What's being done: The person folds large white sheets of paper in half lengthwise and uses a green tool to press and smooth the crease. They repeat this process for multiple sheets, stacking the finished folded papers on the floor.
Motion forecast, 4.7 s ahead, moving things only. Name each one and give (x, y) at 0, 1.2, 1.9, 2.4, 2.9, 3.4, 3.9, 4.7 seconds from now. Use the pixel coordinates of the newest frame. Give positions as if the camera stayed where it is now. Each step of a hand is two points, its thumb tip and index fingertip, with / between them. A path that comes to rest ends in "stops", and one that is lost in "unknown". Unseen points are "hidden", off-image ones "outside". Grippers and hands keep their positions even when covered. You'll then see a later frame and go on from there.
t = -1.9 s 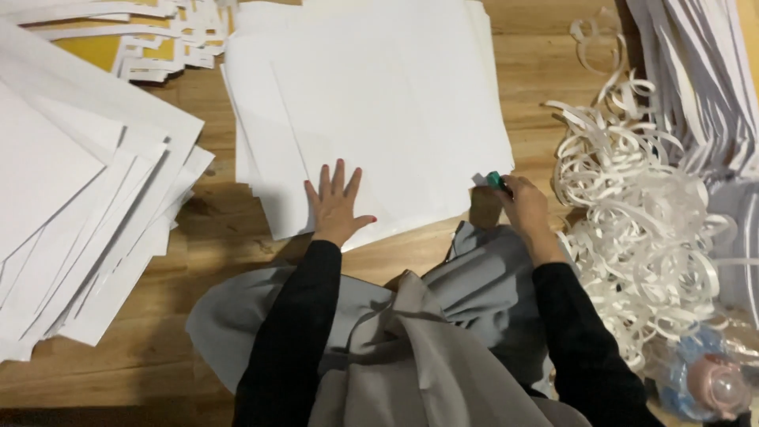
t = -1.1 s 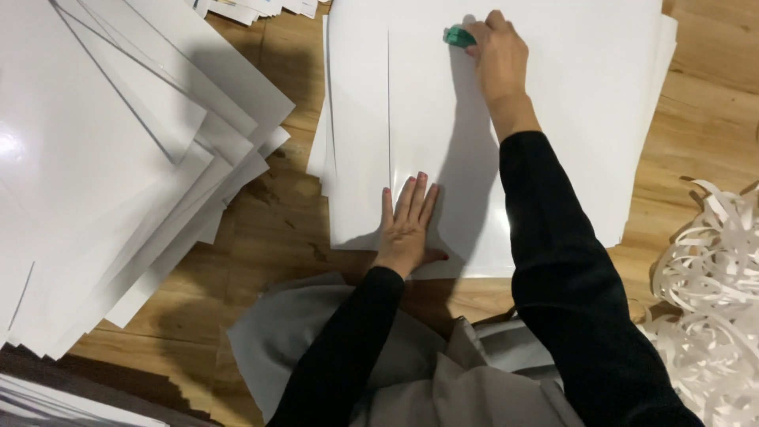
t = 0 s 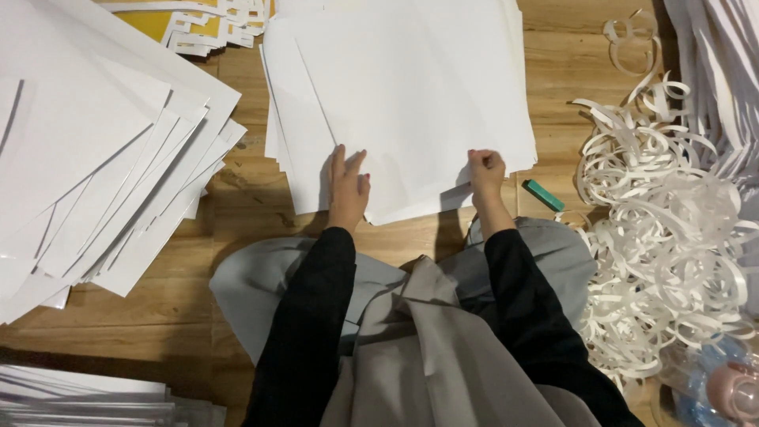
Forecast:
large white folded paper sheet: (385, 113) (394, 105) (394, 105) (385, 96) (385, 88) (344, 82) (385, 88) (396, 100)
left hand: (365, 178)/(365, 156) (368, 186)/(375, 163) (364, 187)/(376, 164) (413, 213)/(402, 174) (393, 193)/(391, 191) (399, 182)/(386, 177) (393, 182)/(381, 172) (373, 195)/(373, 162)
right hand: (471, 153)/(473, 156) (378, 208)/(372, 200) (595, 173)/(590, 166) (464, 167)/(476, 169) (434, 197)/(440, 178) (435, 162)/(444, 154) (440, 167)/(456, 155) (510, 171)/(528, 160)

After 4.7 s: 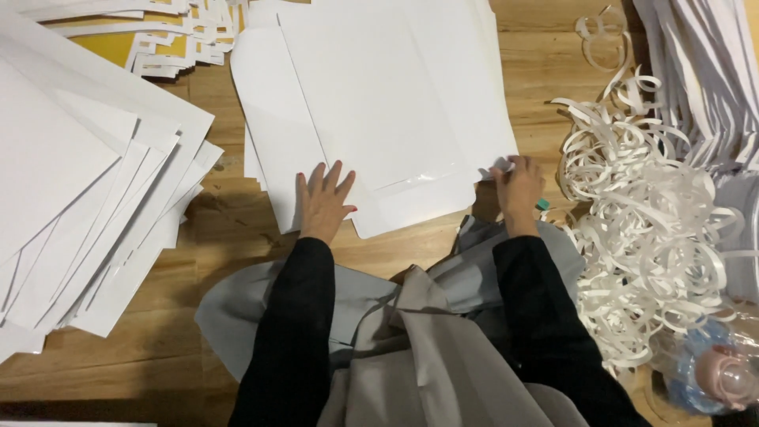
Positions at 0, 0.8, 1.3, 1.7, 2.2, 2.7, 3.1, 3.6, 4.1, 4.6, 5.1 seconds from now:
small green tool: (541, 204) (462, 164) (476, 165) (395, 173) (405, 194) (366, 83) (353, 44) (447, 169) (412, 47) (295, 81) (314, 127)
left hand: (356, 209)/(355, 176) (365, 204)/(357, 168) (363, 206)/(358, 170) (348, 196)/(357, 171) (367, 202)/(356, 178) (364, 202)/(357, 154) (364, 201)/(358, 151) (366, 200)/(364, 162) (369, 195)/(364, 154) (365, 195)/(362, 156) (371, 201)/(353, 163)
right hand: (491, 175)/(508, 163) (463, 177)/(463, 163) (479, 171)/(482, 161) (408, 197)/(404, 178) (413, 208)/(403, 196) (381, 85)/(371, 81) (370, 50)/(360, 42) (458, 170)/(451, 169) (432, 51)/(419, 43) (316, 75)/(300, 64) (328, 130)/(321, 117)

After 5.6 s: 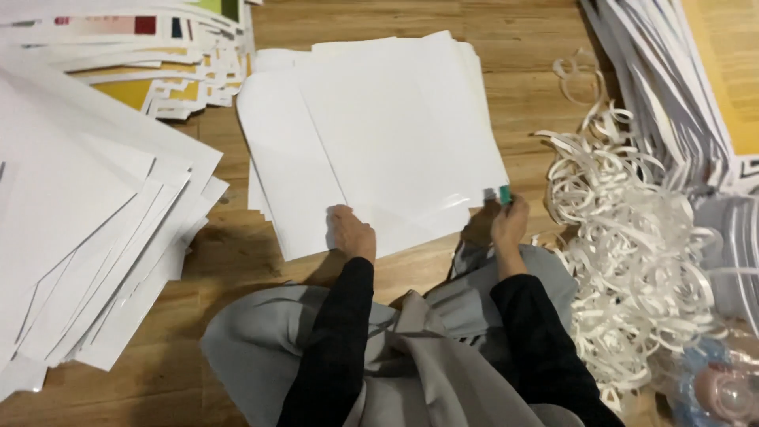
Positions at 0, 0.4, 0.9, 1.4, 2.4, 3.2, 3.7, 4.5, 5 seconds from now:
small green tool: (505, 197) (542, 228) (542, 228) (542, 228) (542, 228) (542, 228) (542, 228) (542, 228) hidden
large white folded paper sheet: (382, 142) (385, 145) (220, 32) (44, 169) (44, 169) (44, 169) hidden hidden hidden
large white paper sheet with flaps: (279, 160) (279, 160) (279, 160) (364, 149) (369, 153) (359, 152) stops
left hand: (363, 225)/(346, 213) (384, 222)/(351, 218) (198, 146)/(157, 130) unknown
right hand: (504, 209)/(507, 194) (485, 194)/(509, 183) (474, 178)/(507, 171) (470, 179)/(493, 172) (447, 204)/(466, 208) (416, 203)/(416, 183) (385, 88)/(385, 63) (387, 76)/(387, 56) (391, 94)/(388, 68)

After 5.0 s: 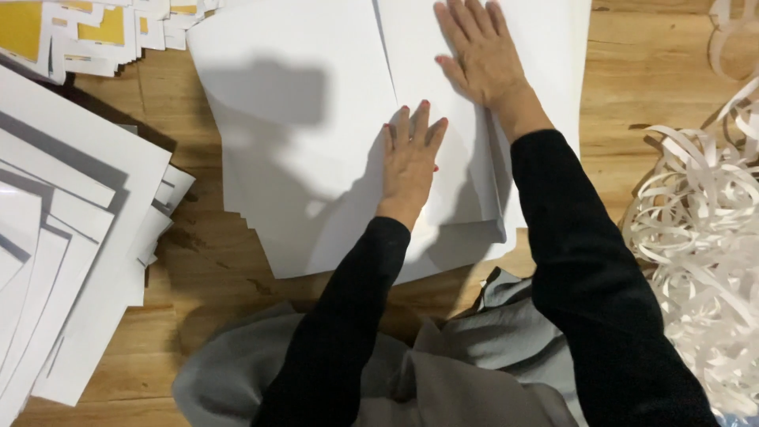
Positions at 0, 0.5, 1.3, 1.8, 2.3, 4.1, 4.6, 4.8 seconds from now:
small green tool: hidden hidden hidden hidden hidden outside (572, 150) (614, 222)
large white paper sheet with flaps: (374, 125) (384, 125) (393, 123) (397, 116) (391, 125) (366, 110) (381, 129) (402, 129)
left hand: (431, 166)/(443, 119) (436, 167)/(446, 125) (479, 121)/(483, 40) (488, 92)/outside (472, 157)/(485, 112) (470, 177)/(462, 101) (464, 179)/(490, 159) (500, 168)/(508, 165)
right hand: (437, 56)/(439, 5) (491, 212)/(479, 149) (497, 208)/(486, 147) (495, 205)/(485, 143) (493, 212)/(484, 149) outside (569, 243)/(565, 229) (628, 235)/(651, 221)

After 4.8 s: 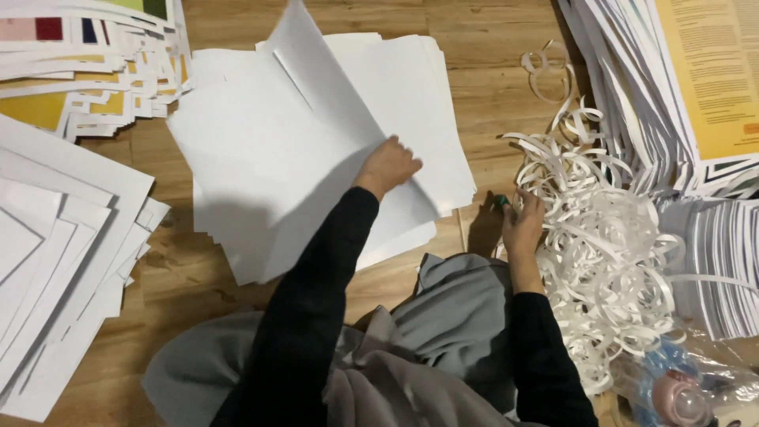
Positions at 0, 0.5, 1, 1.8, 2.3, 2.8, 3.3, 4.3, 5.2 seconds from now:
small green tool: (500, 202) (515, 205) (515, 205) (515, 205) (515, 205) (515, 205) (515, 205) (515, 205) (521, 195)
large white paper sheet with flaps: (326, 148) (338, 143) (339, 183) (319, 165) (319, 162) stops
left hand: (402, 167)/(407, 165) (237, 48)/(222, 39) (329, 203)/(327, 196) (330, 186)/(325, 198) (325, 186)/(319, 196) (322, 180)/(320, 186) (326, 181)/(319, 191) (350, 226)/(342, 172) (347, 234)/(343, 171)
right hand: (507, 205)/(517, 190) (451, 206)/(447, 190) (425, 194)/(426, 171) (341, 117)/(347, 87) (332, 125)/(341, 93) (335, 120)/(338, 89) (360, 207)/(357, 172) (363, 211)/(358, 175) (515, 216)/(528, 199)

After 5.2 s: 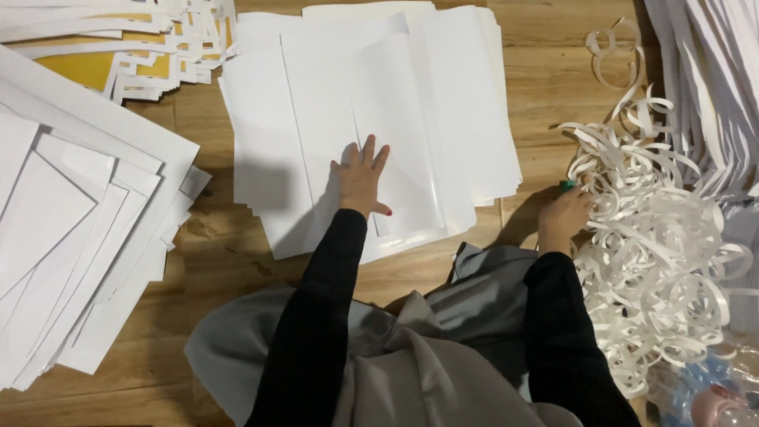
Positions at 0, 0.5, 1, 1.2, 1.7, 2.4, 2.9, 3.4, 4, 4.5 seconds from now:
small green tool: (568, 187) (565, 202) (565, 202) (565, 202) (565, 202) (565, 202) (554, 185) (423, 177) (395, 43) (435, 234)
right hand: (558, 209)/(576, 193) (395, 113)/(408, 80) (382, 89)/(396, 51) (381, 87)/(395, 49) (391, 116)/(395, 80) (462, 250)/(456, 233) (551, 194)/(560, 191) (435, 183)/(427, 172) (408, 51)/(401, 35) (445, 239)/(440, 228)

